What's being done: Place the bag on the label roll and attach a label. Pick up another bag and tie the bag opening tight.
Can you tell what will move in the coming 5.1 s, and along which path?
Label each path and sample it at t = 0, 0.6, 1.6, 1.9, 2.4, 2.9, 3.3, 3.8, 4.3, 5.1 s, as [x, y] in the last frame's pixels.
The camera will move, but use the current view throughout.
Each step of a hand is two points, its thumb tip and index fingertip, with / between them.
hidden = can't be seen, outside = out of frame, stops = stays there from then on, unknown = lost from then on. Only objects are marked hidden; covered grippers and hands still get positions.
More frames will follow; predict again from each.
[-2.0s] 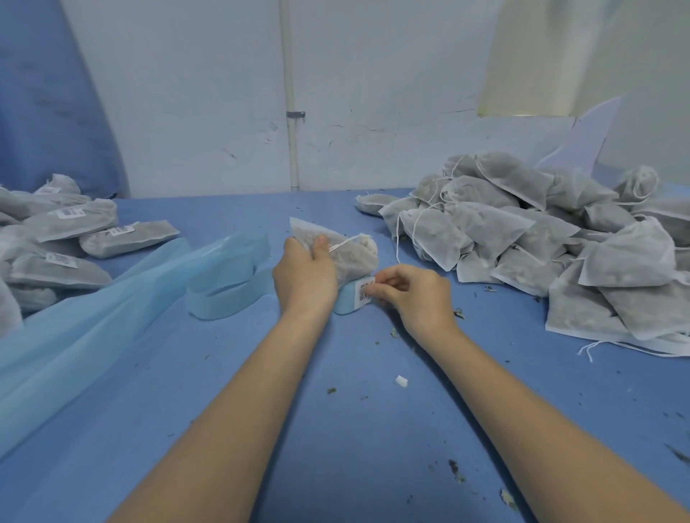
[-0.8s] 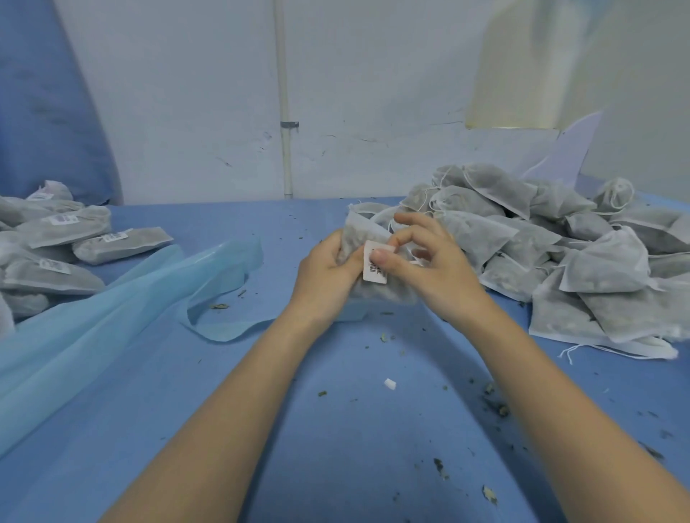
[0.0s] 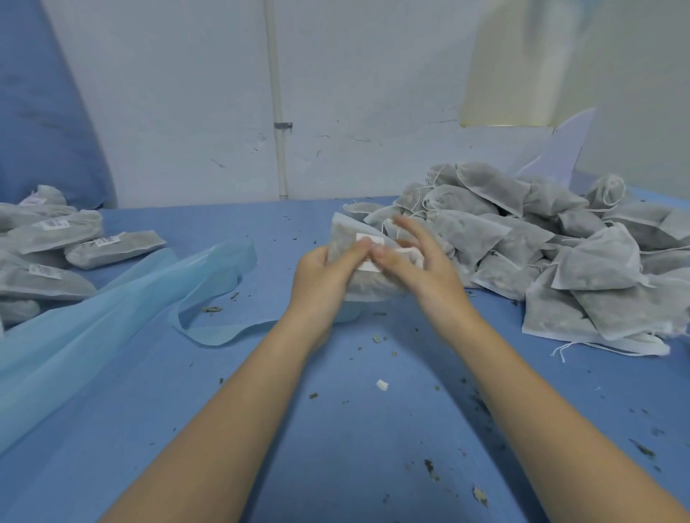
white filled drawstring bag: [372, 261] outside hidden hidden hidden hidden hidden hidden hidden hidden
white filled drawstring bag: [413, 242] [413, 242] [421, 240] [440, 270] [420, 308] [377, 334] [366, 337] [355, 342] [351, 344] [393, 358]
left hand: [370, 244]/[373, 252] [308, 219]/[274, 239] [434, 275]/[432, 275] [400, 270]/[412, 278] [378, 278]/[381, 282] [485, 293]/[460, 264] [476, 290]/[460, 300] [439, 276]/[437, 278] [442, 277]/[436, 289] [426, 281]/[443, 287]
right hand: [373, 247]/[384, 219] [257, 181]/[245, 198] [470, 256]/[462, 246] [469, 246]/[461, 240] [461, 266]/[460, 321] [458, 262]/[451, 310] [467, 260]/[465, 287] [464, 282]/[464, 281] [439, 296]/[419, 264] [434, 285]/[430, 297]

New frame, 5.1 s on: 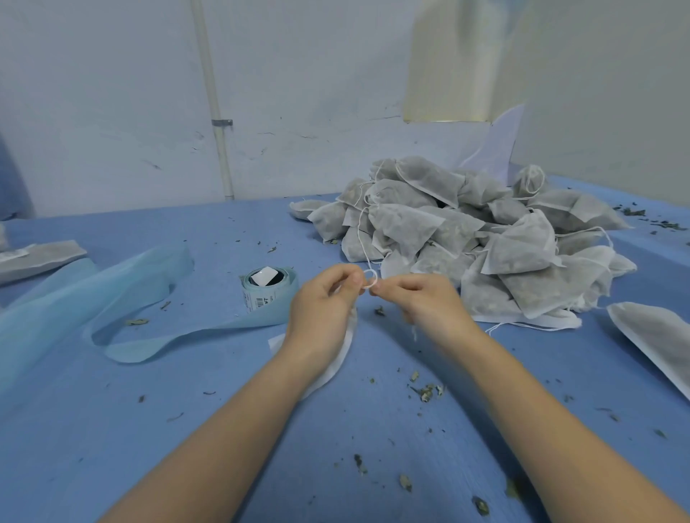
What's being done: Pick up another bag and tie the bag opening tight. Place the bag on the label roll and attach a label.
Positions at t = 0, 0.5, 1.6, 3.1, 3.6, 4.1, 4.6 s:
white filled drawstring bag: [329, 356] [285, 350] [324, 332] [375, 303] [350, 266] [236, 243] [258, 250]
left hand: [359, 275]/[374, 281] [361, 275]/[364, 284] [363, 268]/[369, 268] [365, 271]/[373, 278] [331, 251]/[341, 253] [215, 235]/[210, 234] [230, 237]/[227, 241]
right hand: [367, 279]/[364, 292] [366, 287]/[366, 290] [371, 266]/[367, 279] [384, 265]/[380, 267] [397, 236]/[372, 250] [273, 306]/[293, 256] [245, 299]/[281, 277]

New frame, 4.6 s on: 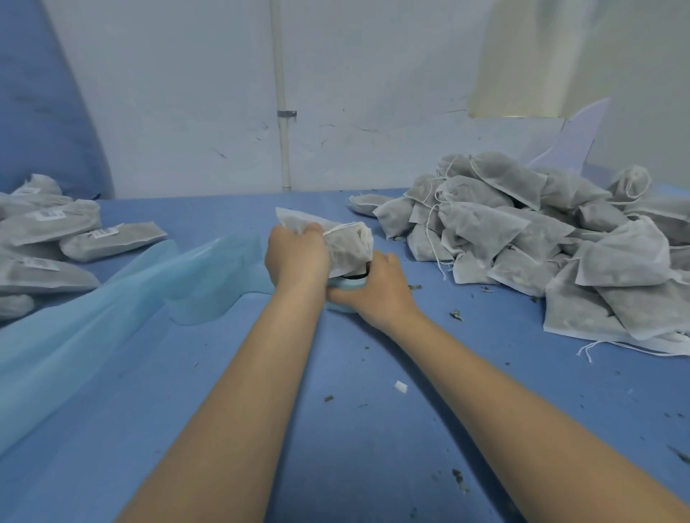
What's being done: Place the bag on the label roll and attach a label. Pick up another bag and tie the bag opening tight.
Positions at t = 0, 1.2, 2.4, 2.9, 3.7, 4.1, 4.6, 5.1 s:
white filled drawstring bag: [334, 243] [345, 248] [411, 250] [423, 253] [397, 230] hidden hidden hidden
white barcode label: hidden [365, 294] [417, 252] [431, 256] [395, 220] hidden hidden hidden
left hand: [309, 227]/[304, 231] [318, 230]/[310, 238] [412, 236]/[414, 235] [446, 274]/[429, 246] [377, 202]/[372, 225] unknown
right hand: [318, 291]/[351, 271] [359, 294]/[375, 295] [417, 244]/[422, 251] [431, 227]/[428, 227] [400, 226]/[440, 224] [319, 185]/[296, 199] [490, 234]/[473, 239] [543, 246]/[535, 237]

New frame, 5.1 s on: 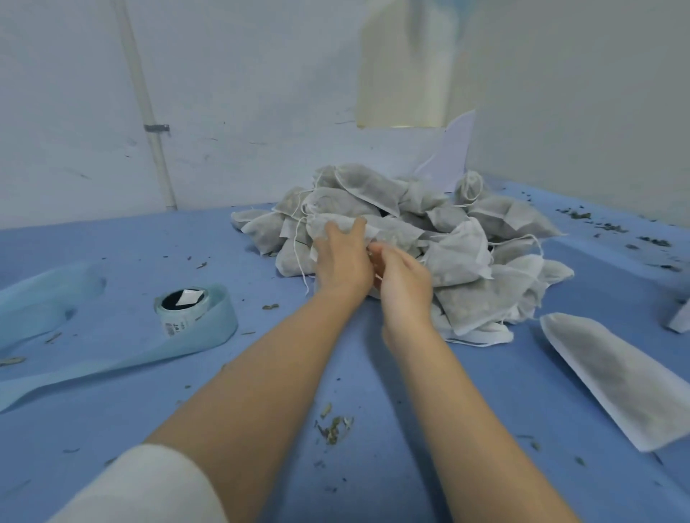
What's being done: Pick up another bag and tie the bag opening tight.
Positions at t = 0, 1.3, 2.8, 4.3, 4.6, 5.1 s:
white filled drawstring bag: [343, 230] [310, 316] [168, 374] [165, 375] [162, 377] [151, 380]
left hand: [363, 250]/[359, 223] [260, 271]/[263, 239] [280, 287]/[281, 291] [270, 291]/[277, 300] [264, 293]/[275, 307] [272, 292]/[273, 291]
right hand: [378, 254]/[364, 247] [345, 274]/[364, 315] [303, 295]/[275, 268] [284, 303]/[278, 308] [283, 301]/[273, 308] [285, 291]/[286, 300]

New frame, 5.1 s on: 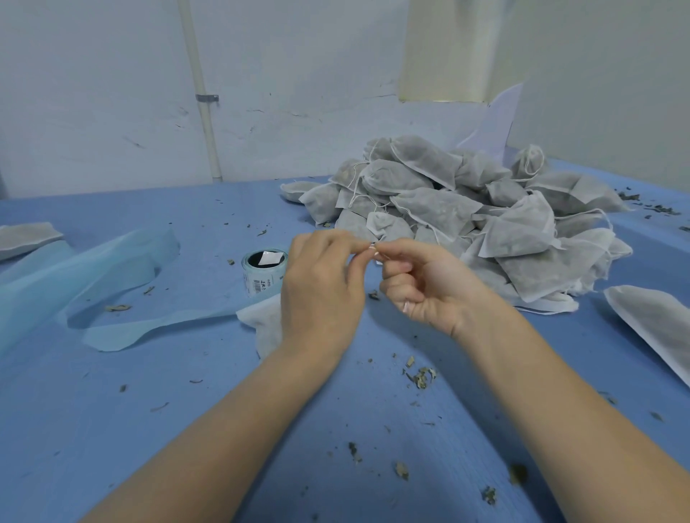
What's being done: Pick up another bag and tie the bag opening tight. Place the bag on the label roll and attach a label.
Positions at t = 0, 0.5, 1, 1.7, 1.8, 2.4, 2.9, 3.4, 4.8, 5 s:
white filled drawstring bag: [266, 324] [269, 318] [379, 332] [393, 284] [383, 279] [362, 269] [247, 213] [258, 221] [270, 229] [271, 229]
left hand: [364, 251]/[363, 251] [354, 232]/[359, 235] [323, 230]/[335, 231] [380, 271]/[390, 279] [368, 266]/[377, 278] [356, 257]/[357, 263] [226, 204]/[225, 216] [236, 210]/[228, 223] [243, 216]/[229, 230] [244, 215]/[228, 229]
right hand: [371, 252]/[381, 258] [364, 239]/[366, 243] [365, 240]/[369, 250] [418, 216]/[420, 215] [396, 225]/[398, 227] [374, 261]/[376, 256] [304, 285]/[308, 259] [252, 295]/[269, 253] [289, 283]/[302, 277] [284, 281]/[303, 263]

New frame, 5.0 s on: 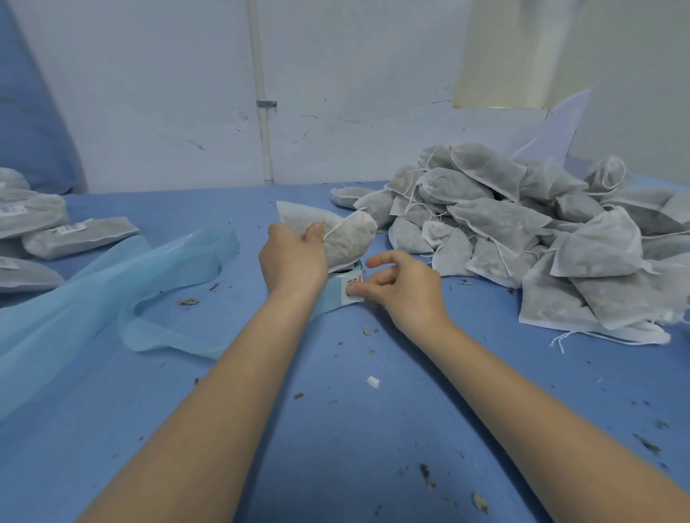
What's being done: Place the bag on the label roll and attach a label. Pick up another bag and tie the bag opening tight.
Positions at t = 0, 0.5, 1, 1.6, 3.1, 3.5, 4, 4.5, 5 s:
white filled drawstring bag: [332, 234] [333, 233] [334, 234] [366, 222] [376, 214] hidden hidden hidden hidden
white filled drawstring bag: [450, 250] [450, 250] [450, 250] [450, 250] [450, 250] [450, 250] [456, 242] [455, 245] [458, 286]
label roll with blue backing: [342, 286] [342, 290] [344, 286] [355, 278] stops
white barcode label: [351, 289] [348, 295] [361, 280] [383, 256] [371, 213] hidden hidden hidden hidden
left hand: [309, 220]/[291, 232] [309, 221]/[291, 234] [308, 220]/[289, 233] [354, 212]/[336, 221] [356, 199]/[349, 223] [340, 207]/[302, 243] [452, 270]/[457, 263] [436, 261]/[446, 260] [404, 253]/[426, 251]
right hand: [343, 287]/[363, 270] [341, 291]/[357, 294] [333, 305]/[345, 307] [376, 253]/[393, 254] [385, 208]/[424, 214] [316, 165]/[272, 203] [489, 228]/[464, 239] [482, 248]/[475, 249] [489, 238]/[470, 243]

